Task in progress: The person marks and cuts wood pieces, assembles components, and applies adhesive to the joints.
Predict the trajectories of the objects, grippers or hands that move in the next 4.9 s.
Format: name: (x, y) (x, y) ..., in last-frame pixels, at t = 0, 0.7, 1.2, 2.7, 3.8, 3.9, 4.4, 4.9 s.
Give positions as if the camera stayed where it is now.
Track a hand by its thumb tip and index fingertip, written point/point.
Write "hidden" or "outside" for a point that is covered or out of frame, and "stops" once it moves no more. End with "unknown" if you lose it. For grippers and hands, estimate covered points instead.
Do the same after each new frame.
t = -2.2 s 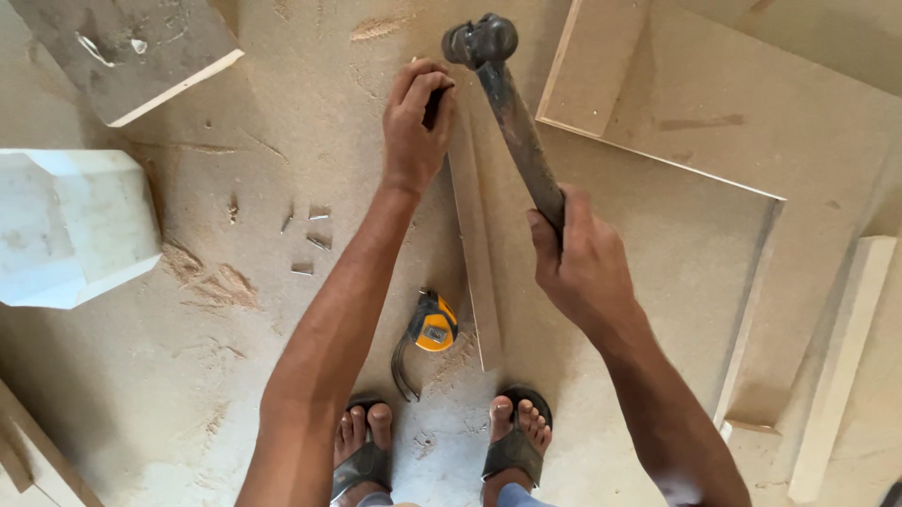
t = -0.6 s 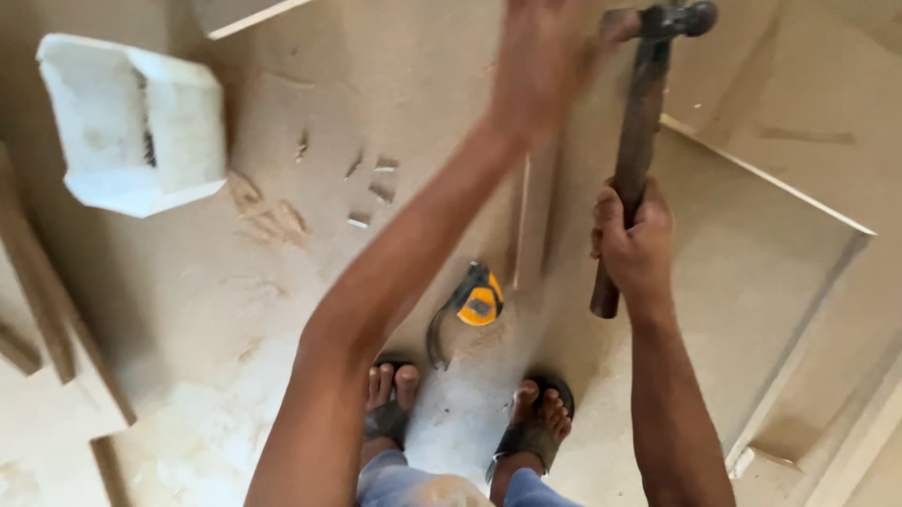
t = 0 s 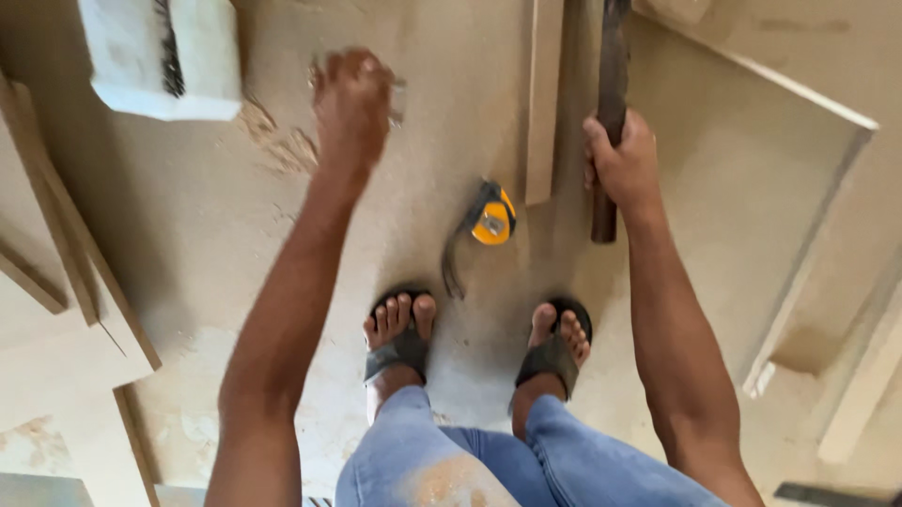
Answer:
ball-peen hammer: (612, 92) (618, 114) (622, 114) (608, 118) (596, 161) (588, 166) (595, 161) (582, 169)
left hand: (384, 72)/(386, 70) (363, 101)/(360, 95) (362, 102)/(363, 99) (532, 102)/(535, 95) (536, 113)/(536, 101) (534, 114)/(536, 99) (531, 115)/(535, 100) (547, 134)/(520, 44)
right hand: (590, 122)/(596, 129) (596, 129)/(601, 136) (600, 126)/(604, 135) (593, 147)/(601, 135) (600, 224)/(623, 208) (597, 222)/(617, 207) (597, 222)/(619, 215) (587, 226)/(609, 218)

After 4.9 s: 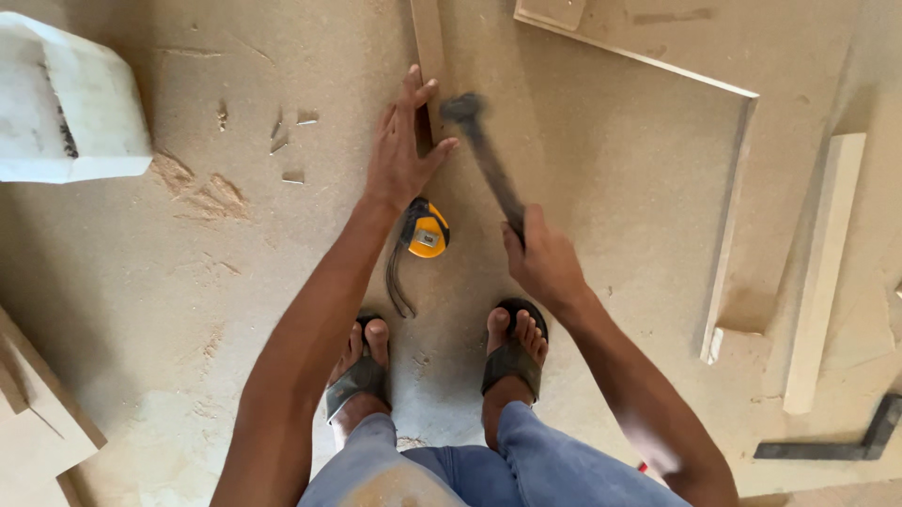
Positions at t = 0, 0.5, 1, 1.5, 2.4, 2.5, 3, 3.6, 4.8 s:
ball-peen hammer: (493, 172) (497, 166) (524, 143) (511, 126) (516, 118) (515, 117) (514, 118) (514, 116) (497, 80)
small metal nail: (279, 146) (279, 146) (279, 146) (279, 146) (421, 54) (423, 47) (425, 51) (427, 43) hidden
left hand: (459, 144)/(410, 66) (457, 140)/(414, 65) (449, 174)/(438, 157) (262, 158)/(258, 146) (416, 57)/(411, 49) (422, 53)/(418, 46) (426, 55)/(422, 50) (428, 47)/(426, 41) (440, 67)/(412, 26)
right hand: (510, 225)/(528, 213) (520, 223)/(536, 212) (514, 176)/(525, 180) (496, 148)/(504, 165) (501, 145)/(509, 159) (501, 146)/(508, 158) (500, 144)/(509, 156) (504, 139)/(509, 155) (508, 147)/(527, 128)

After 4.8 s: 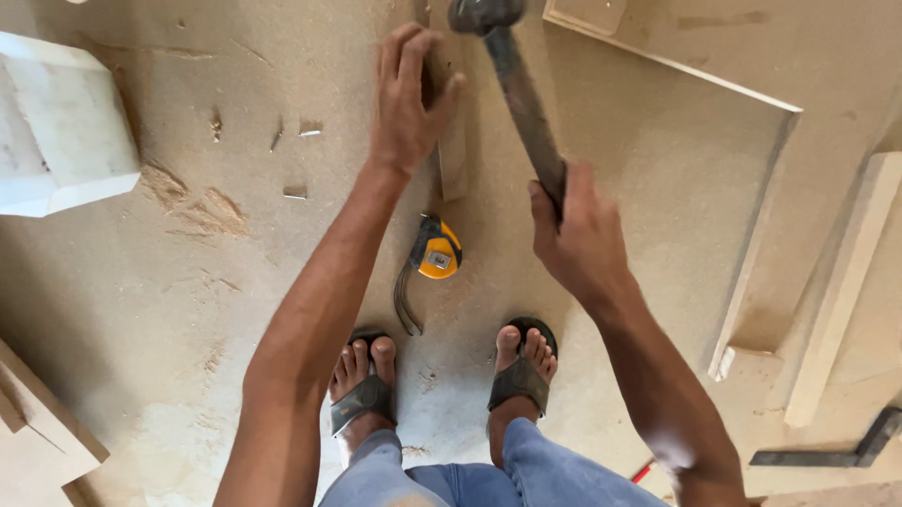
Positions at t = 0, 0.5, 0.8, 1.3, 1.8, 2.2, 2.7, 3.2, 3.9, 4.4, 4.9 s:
ball-peen hammer: (527, 113) (506, 119) (585, 141) (615, 179) (538, 121) (543, 115) (522, 57) (518, 41) (518, 47) (528, 1) (520, 32)
small metal nail: (295, 196) (295, 196) (295, 196) (295, 196) (295, 196) (297, 197) outside outside outside outside outside
left hand: (460, 82)/(431, 37) (473, 95)/(397, 10) (472, 97)/(399, 14) (474, 101)/(400, 19) (408, 138)/(383, 95) (293, 209)/(289, 199) outside outside outside outside outside
right hand: (535, 186)/(557, 166) (522, 179)/(545, 165) (544, 192)/(571, 173) (550, 205)/(563, 198) (521, 156)/(533, 155) (523, 144)/(538, 157) (510, 98)/(524, 98) (506, 83)/(521, 83) (508, 83)/(523, 77) (515, 65)/(531, 55) (507, 66)/(519, 76)

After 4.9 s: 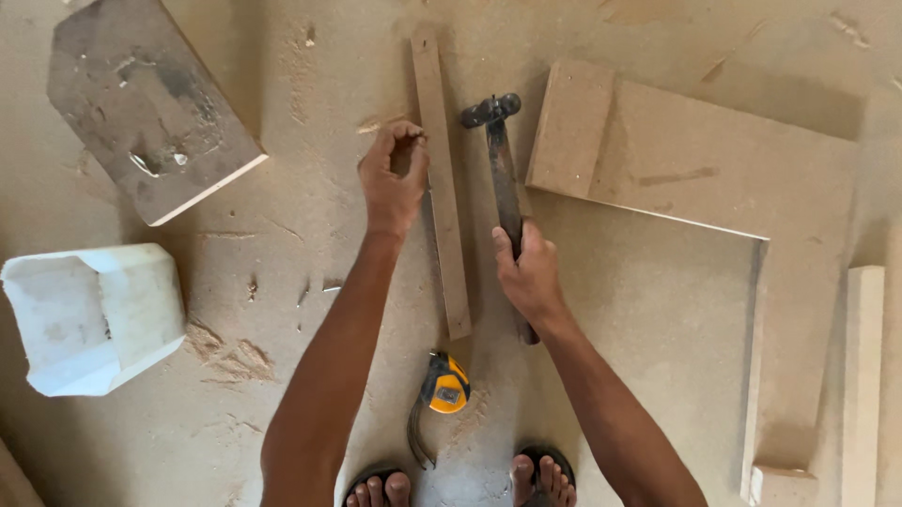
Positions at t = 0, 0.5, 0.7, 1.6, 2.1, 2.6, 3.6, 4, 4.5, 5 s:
ball-peen hammer: (506, 201) (505, 195) (505, 196) (508, 194) (503, 182) (501, 185) (507, 171) (485, 185) (502, 179) (519, 204)
dark stained board (tub cover): (151, 113) (151, 113) (151, 113) (151, 113) (151, 113) (151, 113) (151, 113) (151, 113) (151, 113) (205, 151)
left hand: (422, 142)/(418, 132) (431, 138)/(429, 133) (432, 139)/(430, 134) (432, 138)/(431, 135) (432, 140)/(430, 134) (435, 141)/(434, 135) (463, 179)/(386, 114) (466, 180)/(387, 115) (467, 175)/(386, 112) (194, 172)/(218, 165)
right hand: (497, 229)/(508, 234) (497, 229)/(510, 228) (496, 228)/(512, 231) (496, 228)/(508, 233) (501, 240)/(520, 229) (505, 249)/(526, 235) (506, 235)/(527, 221) (493, 244)/(513, 230) (500, 235)/(516, 219) (513, 264)/(535, 232)

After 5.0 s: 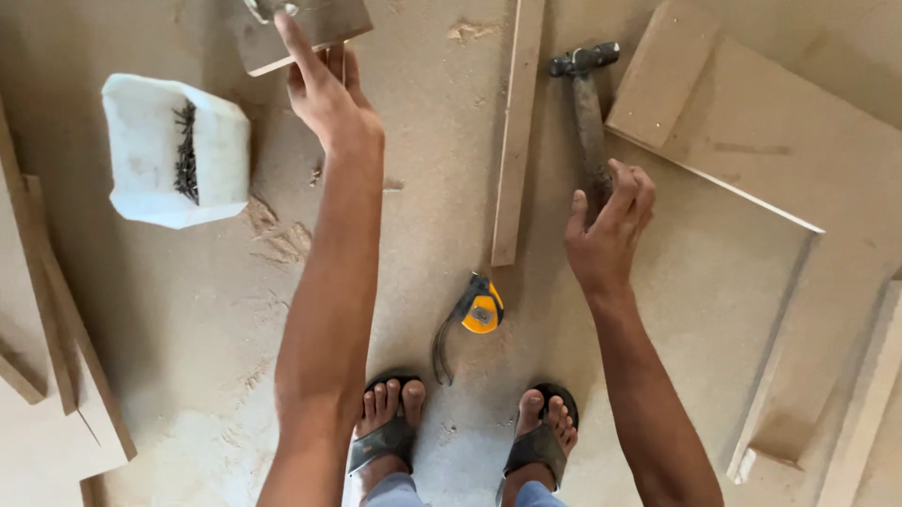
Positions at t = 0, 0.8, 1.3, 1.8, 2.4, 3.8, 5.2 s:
ball-peen hammer: (592, 144) (552, 163) stops
long narrow wooden strip: (517, 124) (517, 124) (517, 124) (517, 124) (529, 142) (272, 255) (298, 309)
dark stained board (tub cover): (300, 25) (338, 93) (269, 65) (410, 28) (395, 42) stops
left hand: (297, 35)/(311, 43) (400, 154)/(403, 129) (378, 133)/(311, 78) (325, 138)/(276, 101) (472, 161)/(455, 120) (249, 328)/(248, 285) (279, 372)/(251, 327)
right hand: (581, 195)/(616, 162) (472, 156)/(499, 89) (315, 147)/(355, 20) (400, 51)/outside (502, 182)/(536, 158) (351, 179)/(324, 138) (221, 462)/(81, 460)

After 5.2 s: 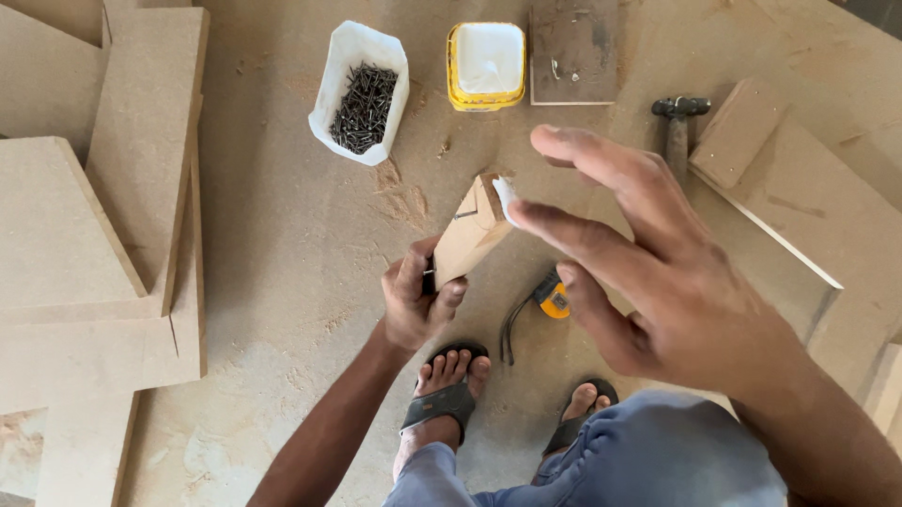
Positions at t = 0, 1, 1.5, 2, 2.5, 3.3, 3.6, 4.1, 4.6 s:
long narrow wooden strip: (468, 237) (456, 237) (445, 237) (450, 224) (471, 231) (442, 219) (450, 205) (477, 206) (487, 204)
left hand: (463, 278)/(445, 236) (419, 221)/(475, 214) (420, 200)/(458, 193) (433, 209)/(476, 196) (448, 220)/(489, 202) (416, 187)/(451, 189) (424, 177)/(458, 179) (455, 173)/(487, 179) (458, 155)/(498, 173)
right hand: (566, 265)/(519, 222) (522, 151)/(518, 78) (489, 249)/(481, 187) (509, 159)/(557, 60) (553, 143)/(561, 68) (509, 103)/(512, 55) (518, 151)/(510, 106) (487, 116)/(478, 60) (501, 130)/(486, 78)

